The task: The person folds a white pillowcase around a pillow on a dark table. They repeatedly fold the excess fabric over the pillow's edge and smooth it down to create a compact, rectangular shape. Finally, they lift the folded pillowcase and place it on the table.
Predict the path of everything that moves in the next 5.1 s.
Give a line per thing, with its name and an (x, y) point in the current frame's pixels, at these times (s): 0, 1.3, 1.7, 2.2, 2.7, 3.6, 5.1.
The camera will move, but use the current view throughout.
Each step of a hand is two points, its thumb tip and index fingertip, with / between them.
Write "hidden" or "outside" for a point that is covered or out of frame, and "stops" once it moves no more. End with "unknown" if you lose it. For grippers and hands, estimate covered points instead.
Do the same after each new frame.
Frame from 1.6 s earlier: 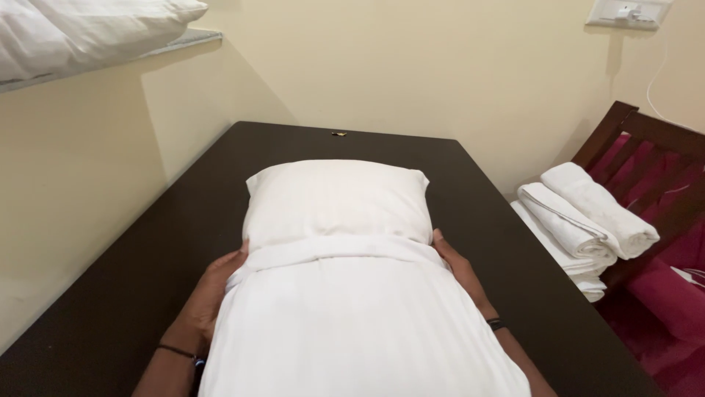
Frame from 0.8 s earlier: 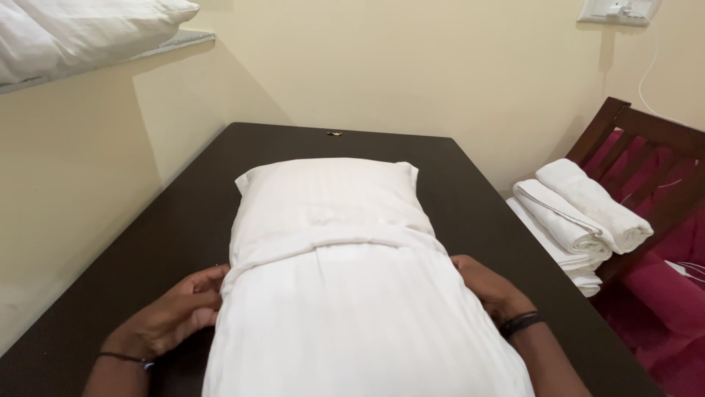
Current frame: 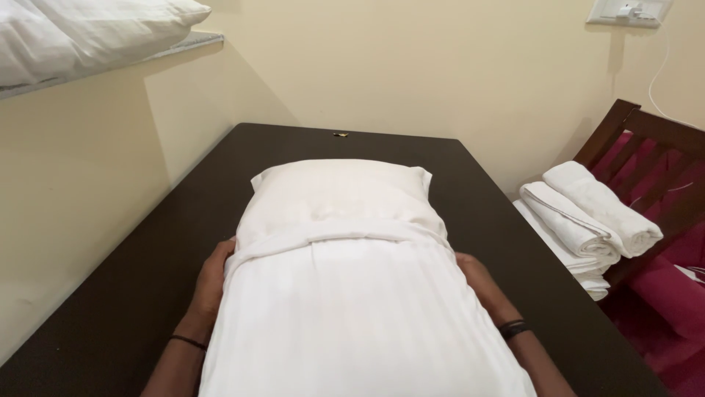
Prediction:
white pillow in striped pillowcase: (346, 267) (349, 273) (347, 279) (350, 278) (353, 275) (358, 287) (346, 272)
left hand: (231, 239)/(251, 246) (359, 268)/(352, 223) (324, 234)/(259, 215) (305, 248)/(277, 248) (312, 250)/(313, 260) (305, 264)/(271, 267) (240, 278)/(250, 271)
right hand: (448, 257)/(436, 261) (346, 296)/(332, 255) (373, 258)/(422, 263) (392, 265)/(436, 275) (411, 244)/(411, 244) (419, 251)/(458, 259) (447, 223)/(427, 257)

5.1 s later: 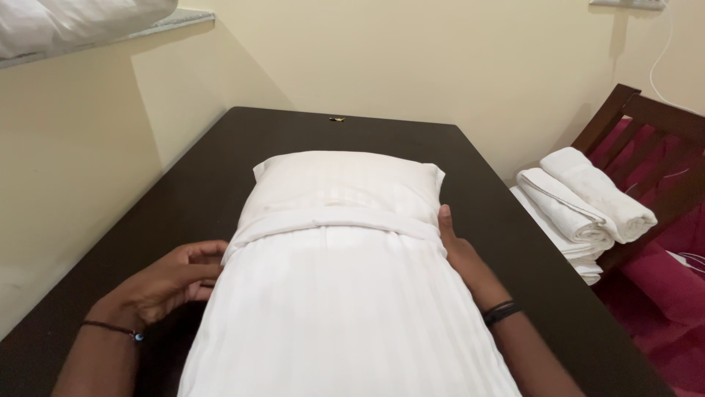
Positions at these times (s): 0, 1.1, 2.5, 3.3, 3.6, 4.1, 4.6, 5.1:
white pillow in striped pillowcase: (340, 259) (342, 258) (342, 262) (339, 260) (340, 259) (344, 262) (349, 268) (349, 278)
left hand: (233, 266)/(243, 258) (309, 221)/(312, 183) (294, 208)/(256, 245) (269, 213)/(268, 253) (278, 219)/(224, 212) (295, 229)/(295, 224) (292, 237)/(293, 227) (302, 218)/(300, 245)
right hand: (443, 210)/(423, 244) (386, 208)/(379, 182) (396, 224)/(411, 274) (408, 228)/(395, 263) (408, 232)/(447, 252) (408, 230)/(404, 225) (409, 237)/(411, 233) (405, 219)/(419, 238)

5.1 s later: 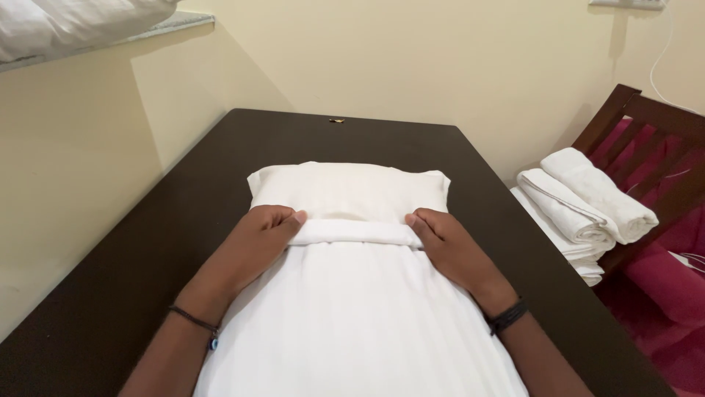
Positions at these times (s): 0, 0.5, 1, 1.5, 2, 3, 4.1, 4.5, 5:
left hand: (306, 216)/(304, 242) (257, 269)/(237, 259) (246, 248)/(250, 249) (235, 232)/(246, 239) (244, 274)/(253, 264) (223, 247)/(239, 244) (309, 225)/(231, 221) (298, 250)/(277, 229) (296, 217)/(293, 217)
right hand: (408, 217)/(421, 236) (438, 245)/(464, 253) (441, 249)/(435, 249) (448, 232)/(428, 237) (444, 269)/(431, 264) (450, 214)/(435, 233) (403, 235)/(420, 276) (404, 250)/(410, 230) (417, 224)/(414, 225)

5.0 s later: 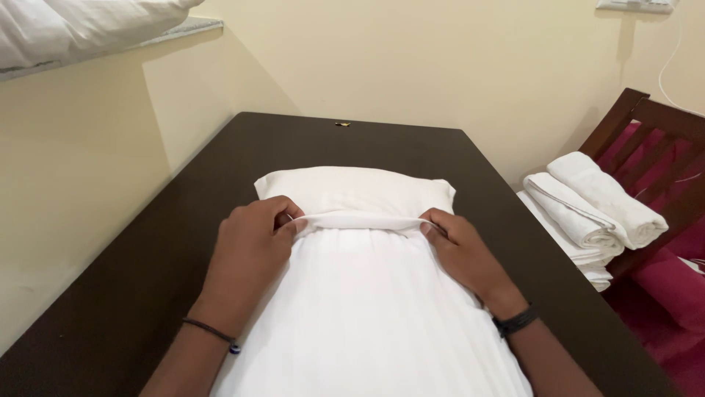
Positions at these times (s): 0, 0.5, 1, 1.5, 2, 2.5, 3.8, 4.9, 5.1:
left hand: (300, 222)/(297, 223) (313, 235)/(293, 244) (254, 269)/(256, 258) (261, 240)/(275, 241) (240, 233)/(254, 241) (263, 204)/(270, 252) (320, 238)/(260, 219) (292, 217)/(294, 219) (299, 218)/(291, 237)
right hand: (421, 229)/(418, 230) (421, 223)/(439, 245) (454, 265)/(446, 261) (455, 240)/(446, 241) (485, 211)/(461, 248) (419, 220)/(425, 264) (385, 245)/(421, 265) (417, 230)/(416, 229) (417, 229)/(415, 244)

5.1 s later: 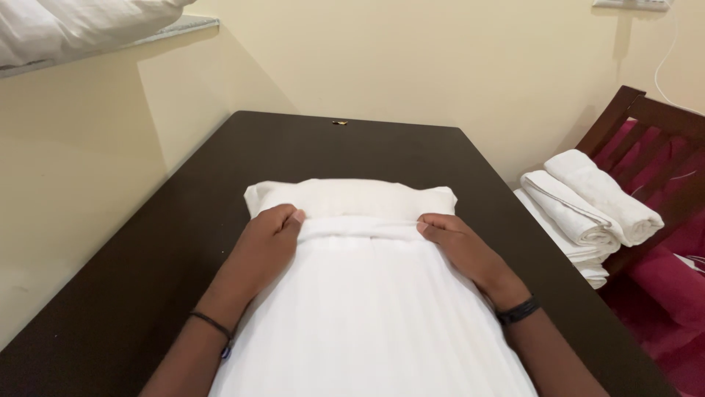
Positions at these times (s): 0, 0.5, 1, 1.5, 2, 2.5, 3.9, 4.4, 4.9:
white pillow in striped pillowcase: (358, 280) (362, 286) (348, 271) (348, 278) (349, 273) (353, 279) (356, 283) (360, 291) (357, 295)
left hand: (300, 214)/(292, 233) (287, 250)/(260, 254) (258, 249)/(251, 252) (252, 254)/(257, 255) (240, 236)/(249, 243) (347, 220)/(290, 201) (294, 209)/(299, 222) (329, 226)/(290, 251) (250, 281)/(237, 277)
right hand: (416, 224)/(414, 239) (414, 224)/(441, 235) (427, 245)/(431, 238) (449, 218)/(422, 221) (440, 206)/(454, 229) (387, 234)/(436, 238) (427, 217)/(418, 236) (394, 234)/(402, 235) (432, 235)/(444, 234)

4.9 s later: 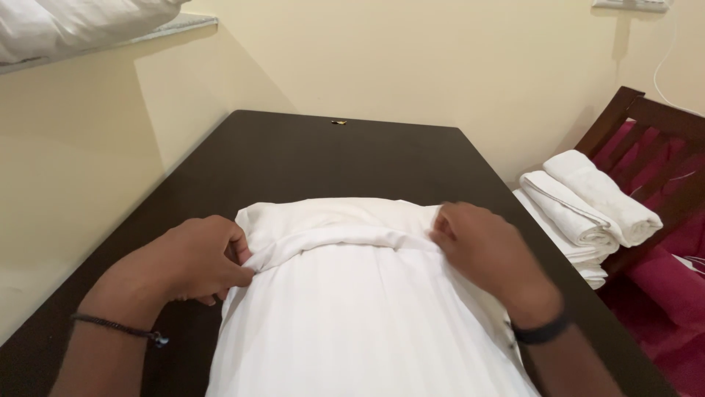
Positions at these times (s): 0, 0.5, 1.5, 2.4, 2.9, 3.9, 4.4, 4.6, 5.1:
white pillow in striped pillowcase: (357, 293) (352, 278) (350, 277) (348, 268) (347, 283) (348, 286) (352, 281) (344, 284) (347, 269)
left hand: (251, 278)/(238, 274) (246, 242)/(247, 244) (232, 232)/(253, 237) (229, 255)/(227, 261) (229, 233)/(240, 241) (301, 221)/(236, 228) (343, 240)/(336, 197) (364, 217)/(348, 182) (349, 217)/(321, 186)
right hand: (433, 235)/(444, 233) (441, 240)/(436, 249) (448, 237)/(444, 243) (440, 234)/(421, 236) (444, 224)/(434, 242) (389, 240)/(433, 266) (387, 254)/(390, 249) (373, 225)/(372, 227) (359, 220)/(364, 226)

